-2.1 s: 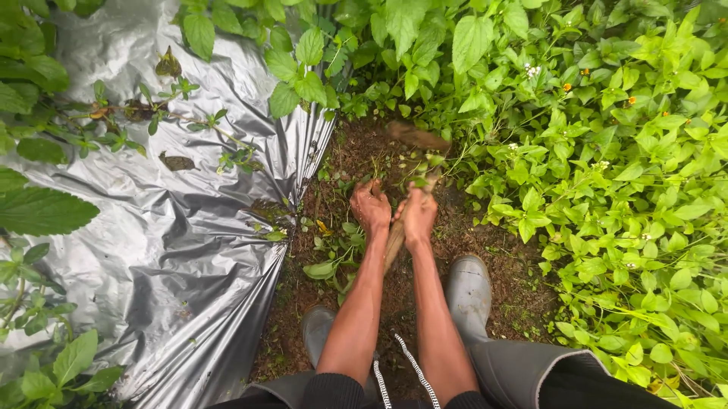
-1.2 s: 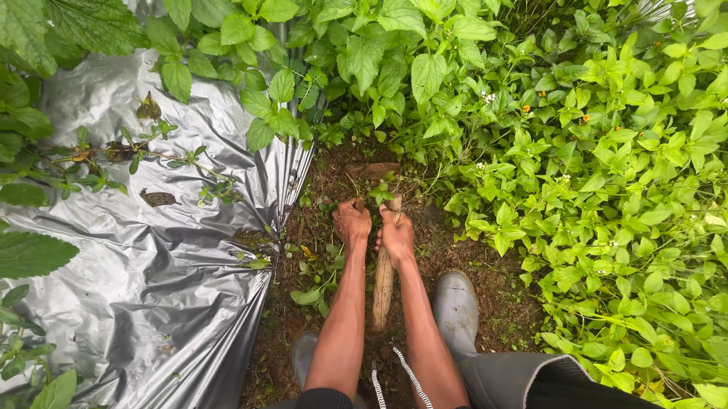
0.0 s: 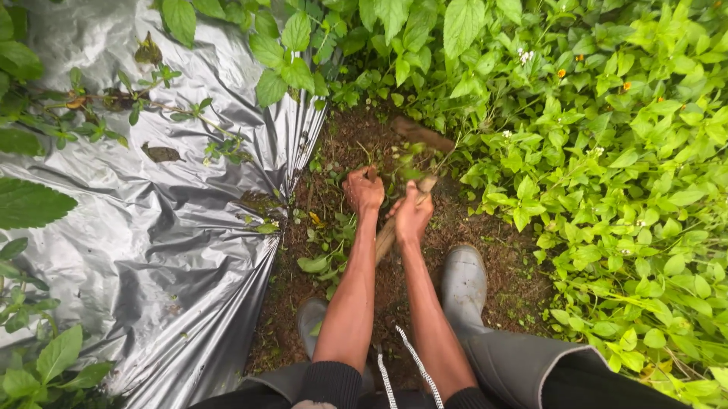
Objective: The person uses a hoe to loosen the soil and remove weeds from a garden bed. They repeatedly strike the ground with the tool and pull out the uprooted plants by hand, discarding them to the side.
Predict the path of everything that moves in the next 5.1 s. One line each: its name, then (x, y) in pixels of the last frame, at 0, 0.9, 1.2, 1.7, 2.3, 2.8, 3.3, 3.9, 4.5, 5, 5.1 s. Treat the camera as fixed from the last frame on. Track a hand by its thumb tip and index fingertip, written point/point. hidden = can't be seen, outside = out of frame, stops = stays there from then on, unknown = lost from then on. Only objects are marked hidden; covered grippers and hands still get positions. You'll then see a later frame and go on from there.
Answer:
small hoe with wooden handle: (415, 200) (417, 208) (428, 203) (426, 181) (421, 173) (429, 186) (457, 184) (464, 179) (463, 177) (458, 179) (469, 178)
left hand: (370, 173)/(377, 176) (362, 179)/(373, 183) (363, 191)/(357, 190) (387, 162)/(384, 162) (424, 123)/(423, 127) (433, 98)/(433, 93) (413, 136)/(417, 141) (418, 139)/(423, 138) (416, 142)/(416, 143) stops
right hand: (409, 184)/(405, 193) (410, 189)/(409, 197) (426, 180)/(426, 189) (419, 167)/(416, 176) (409, 160)/(404, 159) (422, 173)/(418, 181) (463, 162)/(460, 170) (467, 163)/(458, 169) (464, 162)/(461, 173) (457, 166)/(451, 174) (469, 163)/(463, 169)

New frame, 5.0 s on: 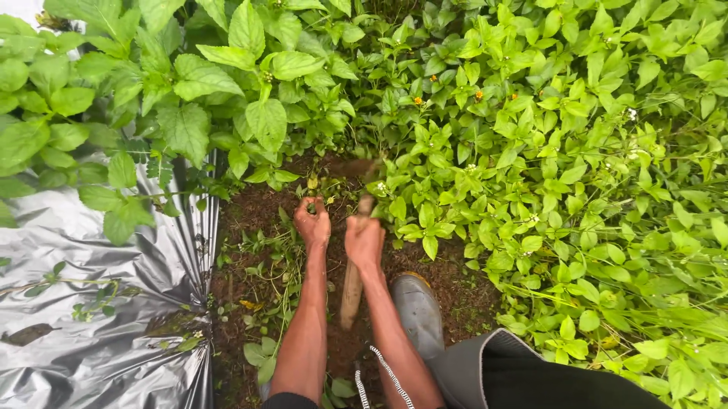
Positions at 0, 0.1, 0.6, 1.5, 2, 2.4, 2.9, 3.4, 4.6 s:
small hoe with wooden handle: (362, 231) (370, 227) (364, 237) (364, 235) (361, 225) (364, 214) (360, 225) (353, 221) (360, 229)
left hand: (319, 199)/(321, 202) (320, 199)/(322, 202) (318, 200)/(322, 205) (318, 204)/(321, 208) (319, 207)/(323, 211) (322, 209)/(324, 211) (314, 204)/(302, 198) (316, 213)/(323, 212) (312, 209)/(321, 214)
right hand: (356, 219)/(354, 227) (364, 214)/(362, 220) (356, 221)/(359, 232) (359, 220)/(359, 228) (353, 211)/(353, 224) (355, 205)/(356, 204) (348, 213)/(351, 215) (346, 209)/(347, 207) (352, 218)/(355, 221)

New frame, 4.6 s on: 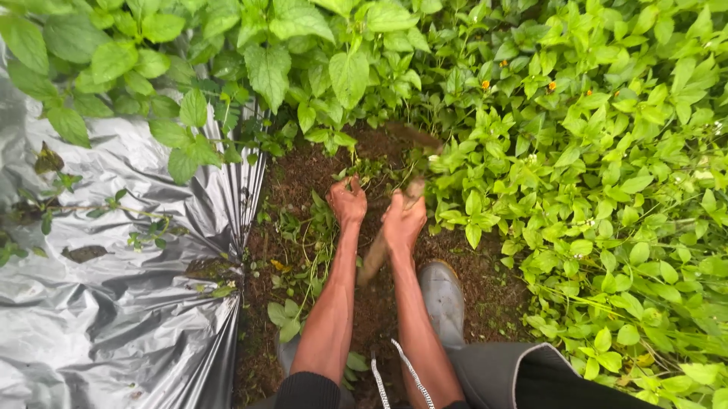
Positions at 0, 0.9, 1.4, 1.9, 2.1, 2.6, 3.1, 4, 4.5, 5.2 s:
small hoe with wooden handle: (404, 208) (400, 217) (386, 217) (395, 210) (394, 213) (382, 228) (381, 224) (411, 224) (408, 234) (402, 254)
small bunch of thin-stemmed weeds: (355, 175) (348, 177) (341, 175) (337, 178) (336, 178) (323, 179) (296, 221) (319, 226) stops
left hand: (356, 181)/(364, 188) (345, 179)/(351, 180) (344, 178)/(342, 180) (338, 187)/(341, 190) (333, 187)/(337, 189) (317, 193)/(325, 193) (300, 233)/(306, 242) (378, 178)/(374, 165) (369, 185)/(378, 195) (367, 201)/(373, 206)
right hand: (398, 195)/(400, 199) (395, 203)/(396, 207) (386, 199)/(387, 199) (386, 194)/(387, 198) (387, 197)/(388, 204) (378, 211)/(376, 216) (375, 205)/(377, 210) (404, 204)/(403, 213) (402, 216)/(400, 224) (395, 235)/(394, 245)

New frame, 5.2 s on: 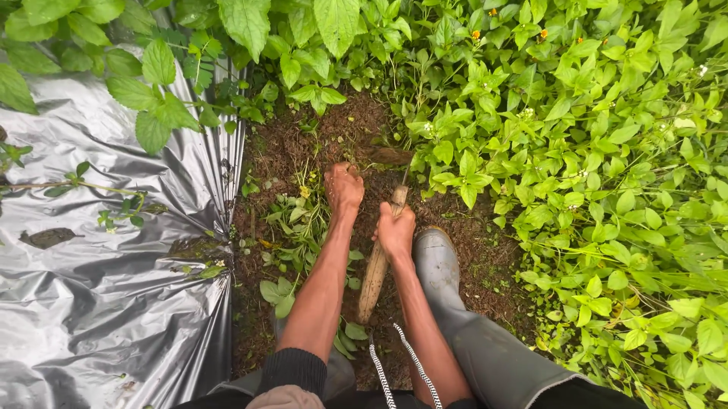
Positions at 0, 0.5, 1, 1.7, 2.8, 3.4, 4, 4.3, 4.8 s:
small hoe with wooden handle: (392, 223) (415, 208) (403, 210) (391, 210) (382, 219) (387, 195) (394, 182) (394, 182) (386, 184)
left hand: (352, 171)/(358, 176) (366, 160)/(359, 132) (347, 166)/(355, 157) (336, 163)/(337, 168) (334, 167)/(328, 170) (294, 192)/(288, 200) (350, 141)/(337, 129) (341, 146)/(343, 142) (309, 148)/(308, 141)
right hand: (384, 204)/(384, 214) (408, 192)/(408, 195) (395, 196)/(395, 199) (384, 188)/(384, 195) (373, 202)/(372, 206) (378, 174)/(382, 179) (385, 160)/(384, 172) (388, 157)/(388, 171) (380, 160)/(380, 174)

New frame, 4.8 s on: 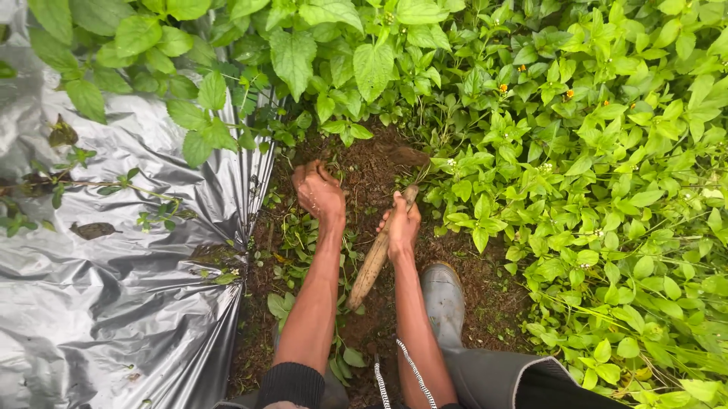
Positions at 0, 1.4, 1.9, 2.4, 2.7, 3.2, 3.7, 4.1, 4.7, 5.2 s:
small hoe with wooden handle: (399, 216) (417, 175) (421, 168) (418, 168) (402, 156) (398, 149) (412, 161) (418, 155) (438, 148) (417, 149)
left hand: (331, 173)/(331, 167) (390, 112)/(375, 95) (355, 131)/(347, 135) (365, 136)/(342, 122) (370, 146)/(352, 130) (375, 136)/(347, 118) (392, 117)/(387, 100) (364, 118)/(357, 114) (378, 131)/(374, 126) (392, 129)/(387, 128)
right hand: (397, 193)/(395, 205) (415, 157)/(403, 171) (416, 148)/(416, 152) (413, 148)/(414, 155) (402, 136)/(401, 143) (389, 134)/(398, 135) (404, 147)/(407, 148) (413, 138)/(415, 142) (433, 124)/(432, 131) (419, 135)/(425, 130)

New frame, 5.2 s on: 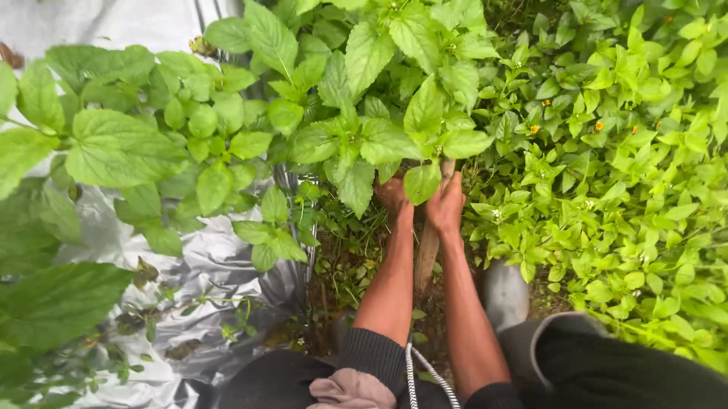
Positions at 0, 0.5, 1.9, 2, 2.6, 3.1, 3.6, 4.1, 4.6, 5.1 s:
small hoe with wooden handle: (441, 197) (454, 192) (443, 195) (447, 197) (450, 197) (441, 205) (451, 208) (439, 211) (435, 210) (427, 214)
left hand: (405, 164)/(399, 161) (398, 175)/(391, 176) (390, 174)/(379, 174) (388, 172)/(377, 172) (394, 178)/(382, 175) (403, 184)/(390, 180) (392, 193)/(386, 185) (352, 195)/(351, 201) (374, 196)/(358, 197) (368, 185)/(366, 189)
right hand: (442, 183)/(447, 175) (441, 175)/(446, 177) (436, 178)/(440, 181) (439, 179)/(441, 178) (441, 180)/(430, 197) (432, 190)/(434, 189) (442, 194)/(442, 197) (429, 196)/(429, 200) (426, 192)/(425, 196) (417, 194)/(417, 200)

